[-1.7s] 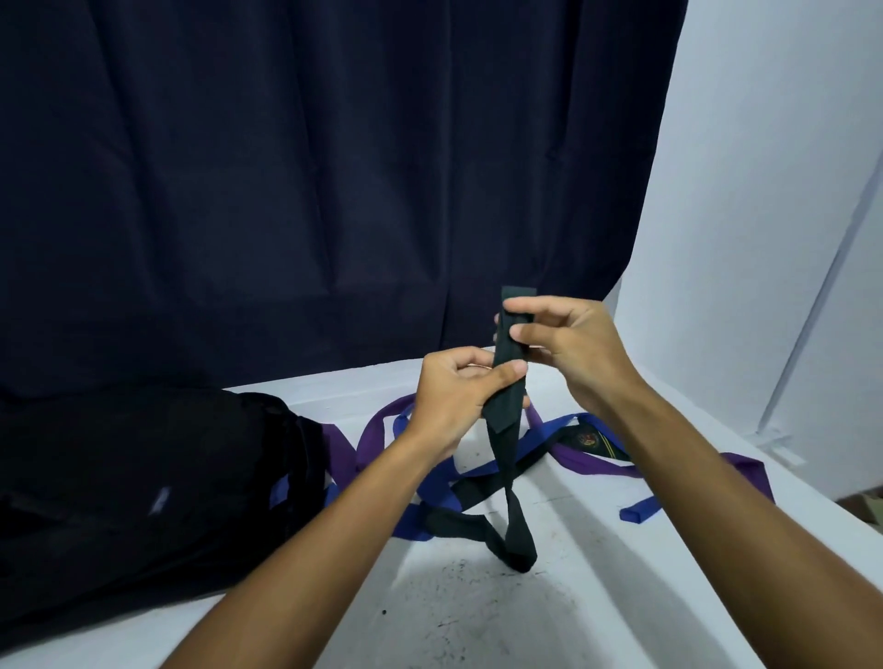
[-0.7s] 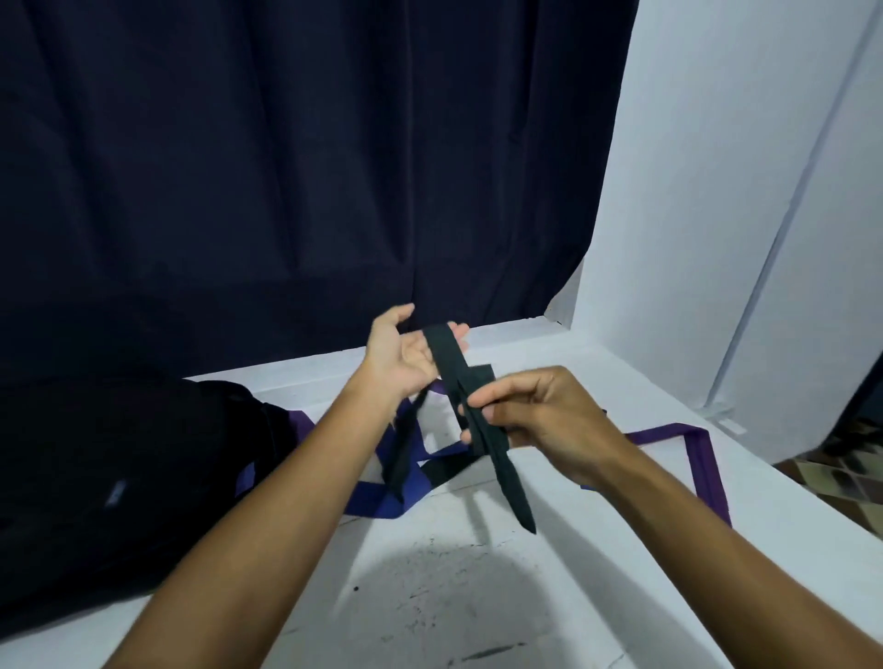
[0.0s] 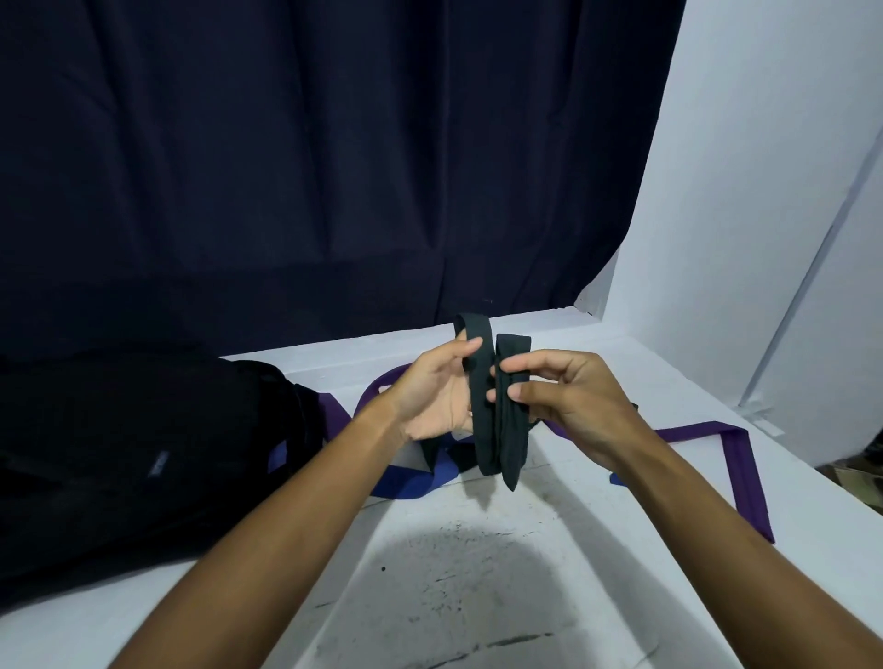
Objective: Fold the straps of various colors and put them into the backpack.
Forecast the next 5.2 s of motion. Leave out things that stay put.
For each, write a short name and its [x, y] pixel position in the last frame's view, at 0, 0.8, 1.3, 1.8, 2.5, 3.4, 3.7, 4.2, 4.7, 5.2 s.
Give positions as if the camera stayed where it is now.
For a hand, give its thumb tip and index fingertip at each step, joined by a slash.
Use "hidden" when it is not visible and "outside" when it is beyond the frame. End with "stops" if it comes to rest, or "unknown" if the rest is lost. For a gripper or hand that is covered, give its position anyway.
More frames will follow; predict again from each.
dark green necktie: [498, 407] [491, 402] [522, 383] [569, 302] [541, 221] [557, 228] [590, 218] [531, 283] [518, 311] [511, 332]
left hand: [488, 347]/[511, 352] [503, 431]/[505, 321] [454, 294]/[483, 306] [484, 324]/[512, 352] [428, 177]/[394, 249] [521, 332]/[520, 346] [432, 368]/[417, 380] [460, 327]/[456, 289] [502, 288]/[518, 295] [498, 290]/[515, 287]
right hand: [509, 393]/[500, 371] [491, 391]/[480, 370] [520, 348]/[501, 320] [592, 265]/[576, 228] [593, 230]/[594, 196] [604, 169]/[602, 132] [678, 161]/[684, 126] [556, 236]/[540, 200] [532, 268]/[520, 236] [504, 294]/[497, 257]

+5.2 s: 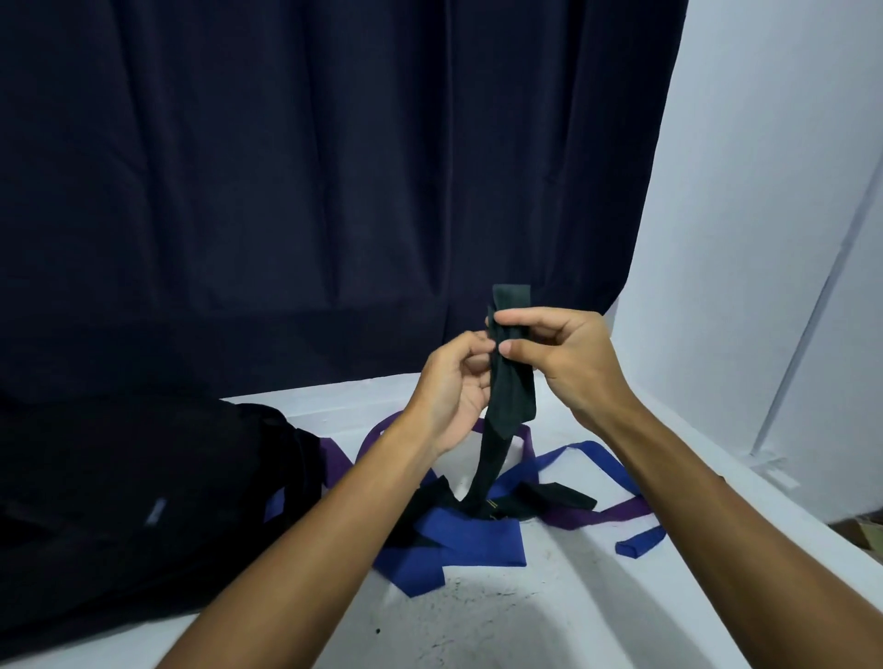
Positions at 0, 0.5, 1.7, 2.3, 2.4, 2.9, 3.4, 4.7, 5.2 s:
dark green necktie: [509, 386] [502, 395] [473, 477] [479, 461] [482, 463] [479, 450] [511, 418] [504, 289] [541, 266]
left hand: [496, 345]/[513, 341] [511, 379]/[515, 349] [444, 357]/[462, 366] [481, 389]/[507, 381] [496, 457]/[499, 365] [485, 472]/[489, 357] [436, 348]/[448, 353] [428, 334]/[424, 322] [471, 418]/[483, 411]
right hand: [502, 349]/[494, 314] [502, 354]/[496, 327] [478, 486]/[463, 457] [474, 449]/[464, 421] [474, 445]/[463, 419] [479, 432]/[467, 412] [512, 392]/[497, 362] [507, 252]/[499, 221] [567, 215]/[565, 183]

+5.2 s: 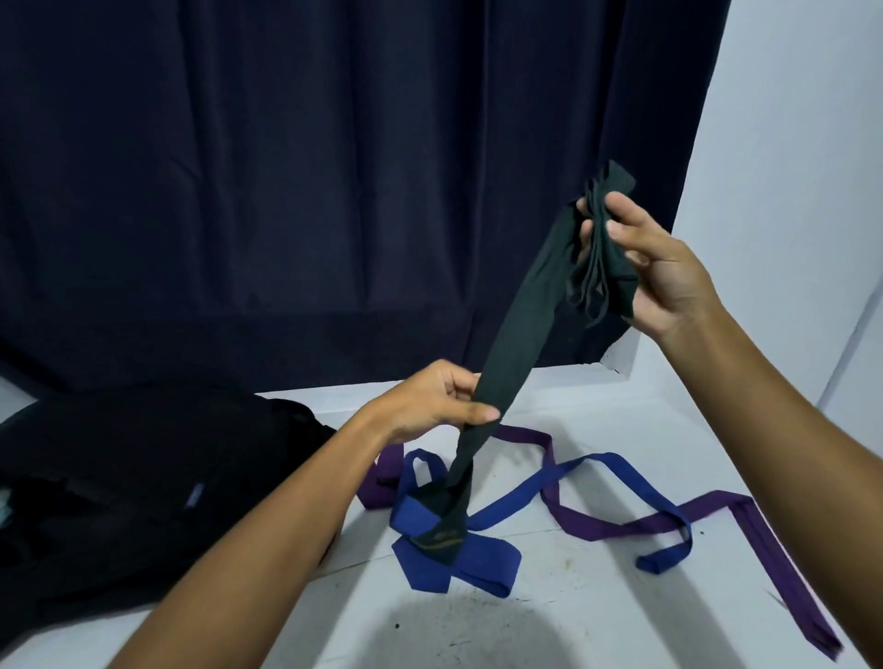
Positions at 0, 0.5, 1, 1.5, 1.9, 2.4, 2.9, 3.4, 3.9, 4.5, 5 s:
dark green necktie: [573, 276] [565, 267] [525, 332] [513, 373] [502, 388] [513, 358] [570, 280] [573, 299] [533, 339] [486, 449] [459, 466]
left hand: [498, 422]/[511, 414] [418, 404]/[394, 394] [496, 338]/[501, 338] [492, 331]/[517, 342] [506, 374]/[514, 355] [513, 434]/[514, 425] [442, 336]/[423, 353] [382, 298]/[384, 303] [503, 427]/[475, 454] [406, 359]/[456, 380] [423, 382]/[480, 405]
right hand: [600, 228]/[599, 197] [597, 248]/[599, 218] [537, 301]/[519, 271] [510, 330]/[509, 303] [492, 352]/[485, 325] [520, 309]/[515, 282] [583, 242]/[593, 209] [586, 269]/[589, 238] [543, 301]/[542, 274] [488, 444]/[469, 417] [467, 459]/[454, 432]

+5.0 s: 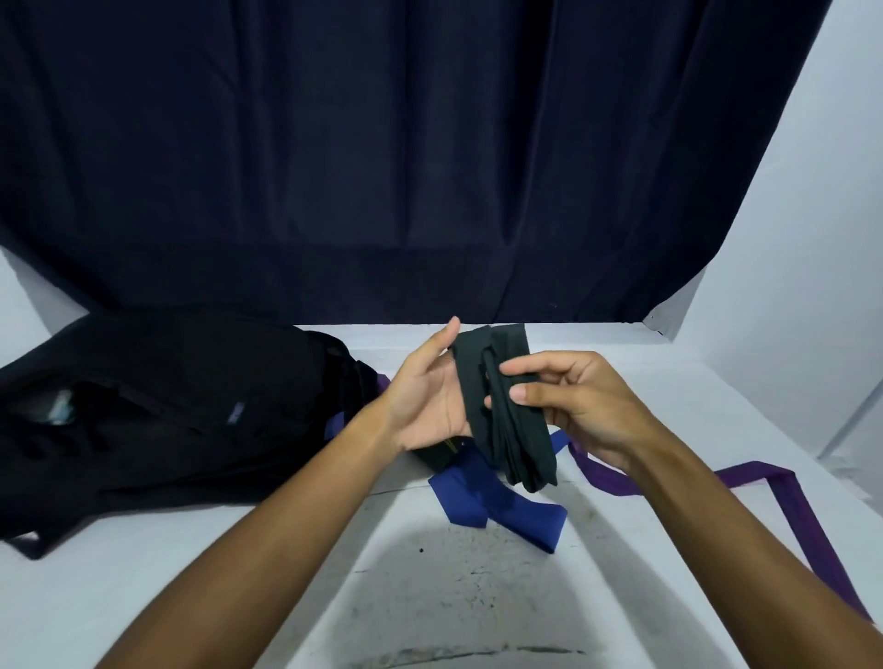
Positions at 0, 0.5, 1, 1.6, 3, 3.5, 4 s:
dark green necktie: [499, 407] [496, 409] [491, 414] [531, 332] [535, 336] [550, 321] [495, 390]
left hand: [469, 318]/[525, 348] [515, 437]/[521, 371] [497, 447]/[513, 371] [504, 337]/[507, 308] [550, 331]/[565, 271] [513, 325]/[507, 345] [448, 297]/[502, 330]
right hand: [509, 401]/[497, 373] [490, 396]/[480, 374] [478, 402]/[468, 374] [542, 312]/[526, 277] [538, 294]/[540, 254] [560, 283]/[564, 248] [498, 380]/[495, 345]

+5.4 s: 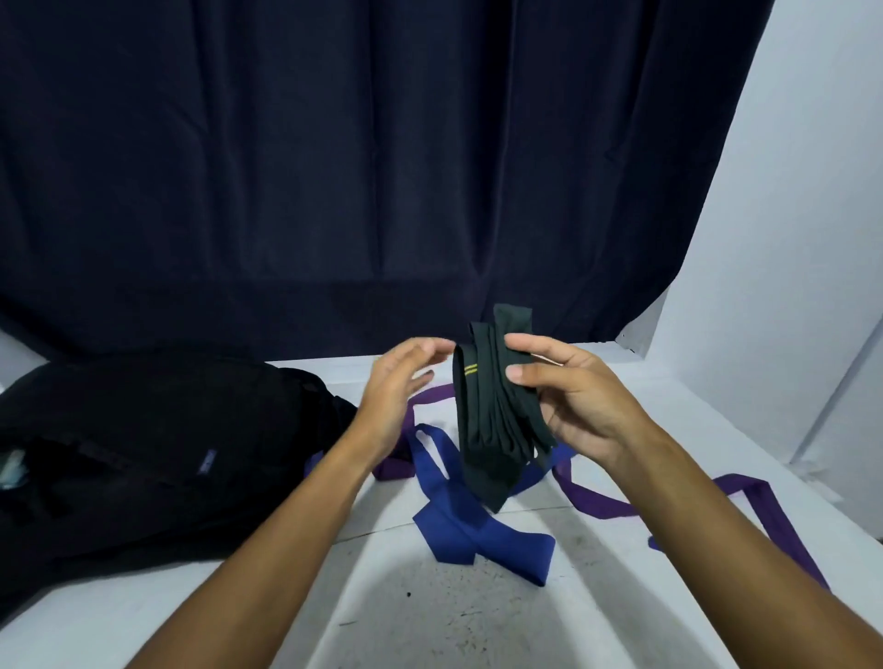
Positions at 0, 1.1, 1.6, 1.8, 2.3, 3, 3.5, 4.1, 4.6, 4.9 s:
dark green necktie: [498, 407] [466, 455] [367, 490] [280, 496] [47, 531] [92, 418] [116, 412] hidden hidden hidden
blue necktie: [476, 521] [476, 521] [476, 521] [476, 521] [476, 521] [476, 521] [476, 521] [476, 521] [482, 502] [483, 498]
black backpack: [160, 462] [160, 462] [160, 462] [160, 462] [138, 470] [96, 459] [98, 446] [107, 464] [201, 461] [201, 461]
left hand: [432, 335]/[454, 347] [478, 479]/[476, 417] [378, 512]/[378, 446] [293, 517]/[287, 442] [79, 461]/[109, 422] [65, 310]/[72, 325] [42, 294]/[55, 302] [126, 379]/[157, 358] [475, 552]/[475, 504] [486, 548]/[481, 507]
right hand: [505, 378]/[497, 343] [460, 444]/[455, 411] [369, 478]/[348, 455] [276, 490]/[257, 456] [33, 530]/[63, 484] [62, 404]/[98, 374] [80, 413]/[108, 388] [90, 548]/[71, 520] [482, 572]/[494, 577] [496, 558]/[485, 526]

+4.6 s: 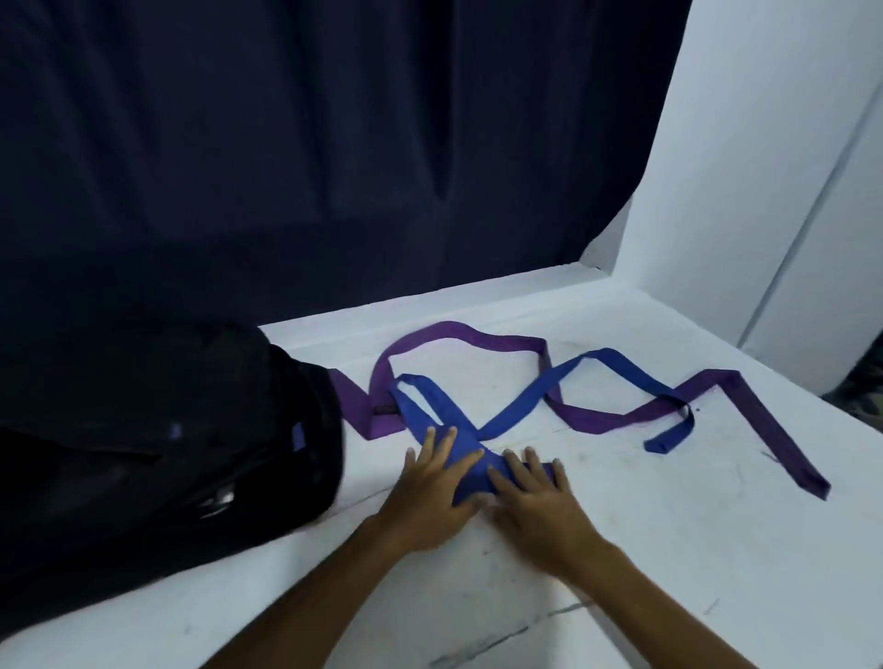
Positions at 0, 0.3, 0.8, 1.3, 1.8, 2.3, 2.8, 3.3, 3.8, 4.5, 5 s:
blue necktie: [480, 441] [481, 437] [475, 433] [513, 416] [598, 359] [583, 346] [542, 338] [527, 335] [530, 326] [522, 288] [525, 350]
left hand: [485, 491]/[475, 444] [495, 485]/[479, 446] [484, 436]/[478, 439] [642, 359]/[659, 350] [614, 273]/[623, 299] [575, 243]/[599, 258] [572, 256]/[577, 261] [542, 261]/[555, 257] [533, 259]/[538, 278] [442, 273]/[479, 279] [520, 272]/[521, 280]
right hand: [494, 509]/[504, 510] [510, 494]/[488, 464] [671, 404]/[685, 404] [686, 350]/[667, 334] [693, 375]/[651, 307] [618, 238]/[605, 179] [574, 213]/[573, 175] [560, 205]/[561, 175] [552, 224]/[544, 197] [582, 219]/[577, 187] [567, 332]/[554, 315]

